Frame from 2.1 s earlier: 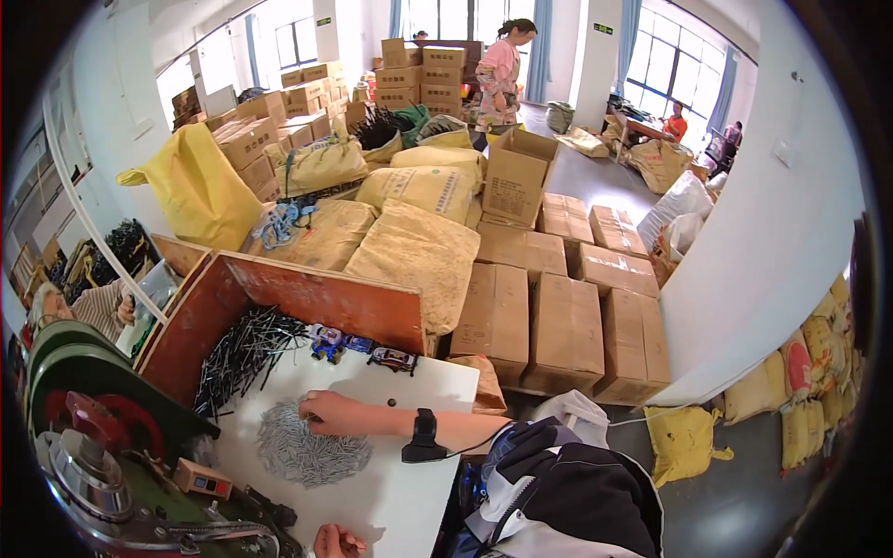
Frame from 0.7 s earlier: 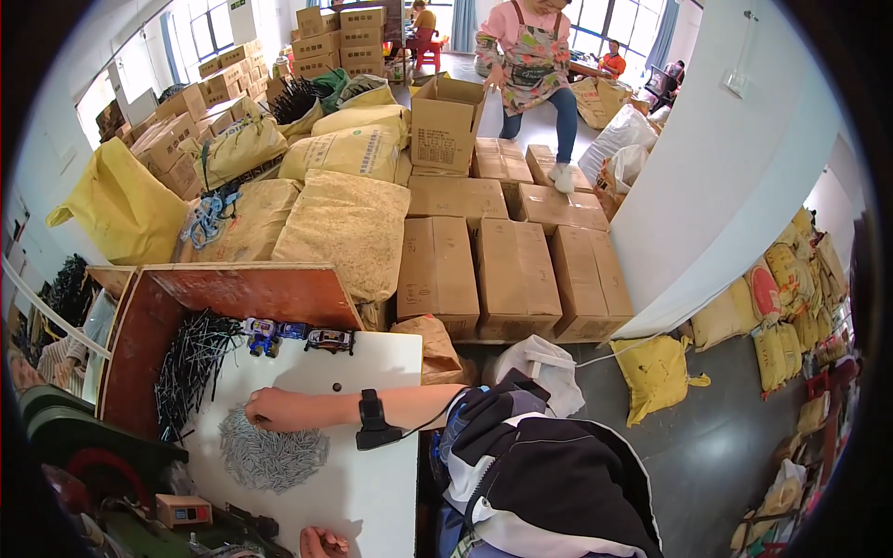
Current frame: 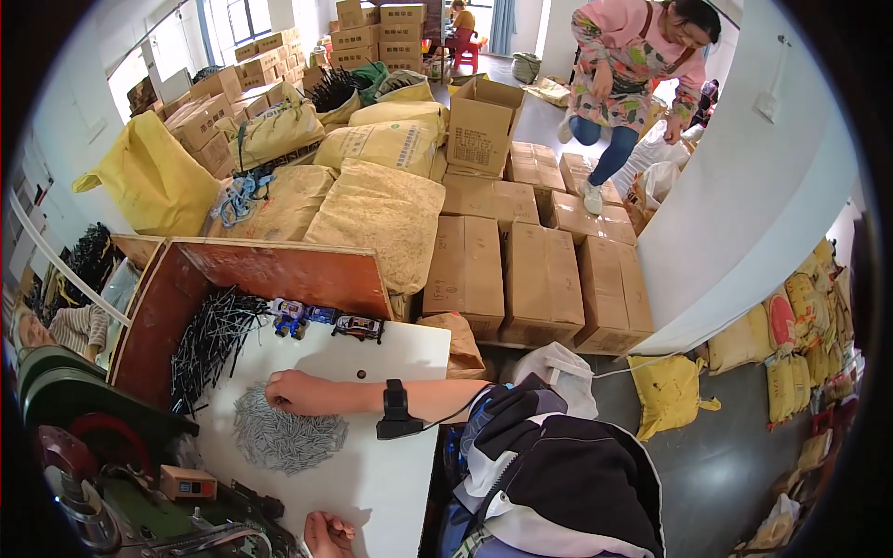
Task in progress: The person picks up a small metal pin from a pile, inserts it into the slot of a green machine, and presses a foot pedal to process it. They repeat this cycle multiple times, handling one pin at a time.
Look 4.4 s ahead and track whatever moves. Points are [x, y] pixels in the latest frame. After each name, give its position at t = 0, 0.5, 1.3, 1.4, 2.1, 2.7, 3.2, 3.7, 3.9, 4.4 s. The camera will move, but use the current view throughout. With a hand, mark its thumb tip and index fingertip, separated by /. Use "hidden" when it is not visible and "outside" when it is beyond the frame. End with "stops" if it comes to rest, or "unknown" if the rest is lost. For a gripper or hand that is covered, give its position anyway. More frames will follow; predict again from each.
small metal pin: hidden hidden hidden hidden hidden hidden hidden [281, 396] [282, 392] [307, 472]
left hand: [315, 514]/[329, 519] [316, 513]/[330, 518] [318, 516]/[333, 521] [318, 516]/[334, 520] [324, 513]/[337, 516] [329, 510]/[343, 513] [330, 508]/[346, 510] [330, 507]/[345, 509] [331, 507]/[345, 508] [326, 504]/[334, 492]
right hand: [279, 408]/[278, 404] [280, 409]/[280, 401] [282, 416]/[280, 404] [283, 418]/[280, 406] [289, 411]/[283, 404] [289, 410]/[283, 404] [290, 406]/[285, 399] [286, 399]/[280, 393] [287, 396]/[281, 389] [312, 472]/[304, 467]

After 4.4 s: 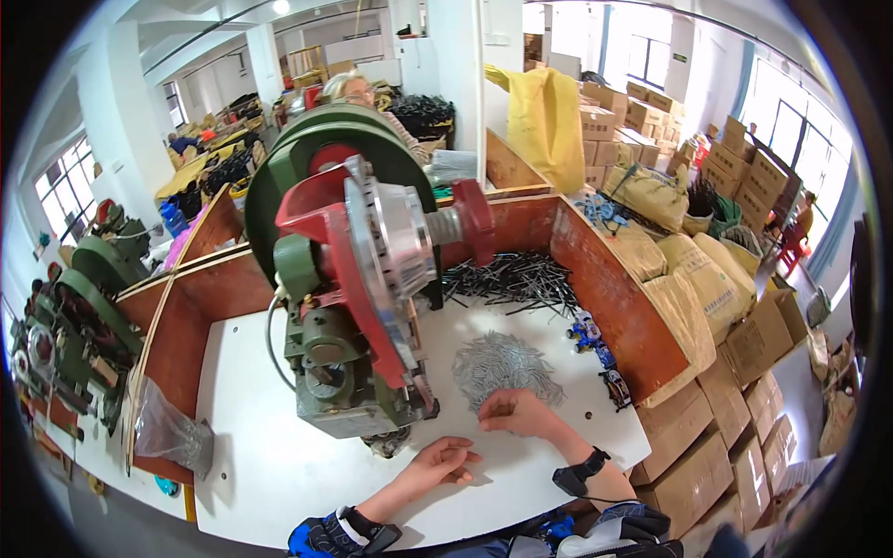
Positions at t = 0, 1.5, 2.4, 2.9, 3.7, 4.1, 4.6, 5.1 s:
small metal pin: [480, 421] [457, 446] [452, 444] [448, 441] [449, 452] hidden hidden hidden
left hand: [462, 450]/[471, 449] [452, 448]/[460, 457] [440, 442]/[446, 453] [437, 439]/[441, 450] [441, 451]/[448, 462] [435, 451]/[445, 462] [437, 458]/[445, 464] [437, 462]/[445, 467]
right hand: [484, 425]/[483, 416] [471, 451]/[466, 443] [464, 454]/[460, 446] [461, 451]/[458, 444] [461, 457]/[459, 451] [465, 418]/[464, 412] [524, 358]/[520, 362] [536, 347]/[530, 351]

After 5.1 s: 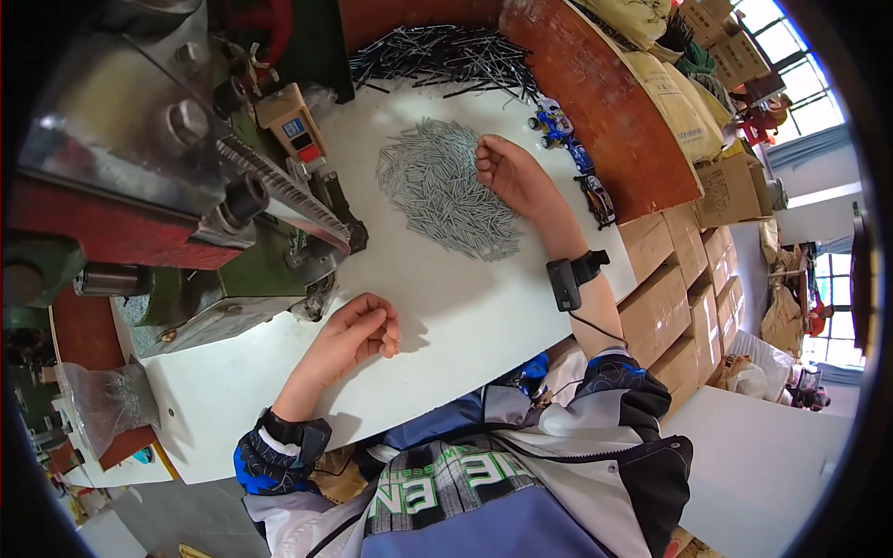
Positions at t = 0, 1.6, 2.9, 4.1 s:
right hand: [490, 137]/[483, 143] [450, 176]/[464, 176] [447, 181]/[457, 178] [470, 169]/[481, 157]

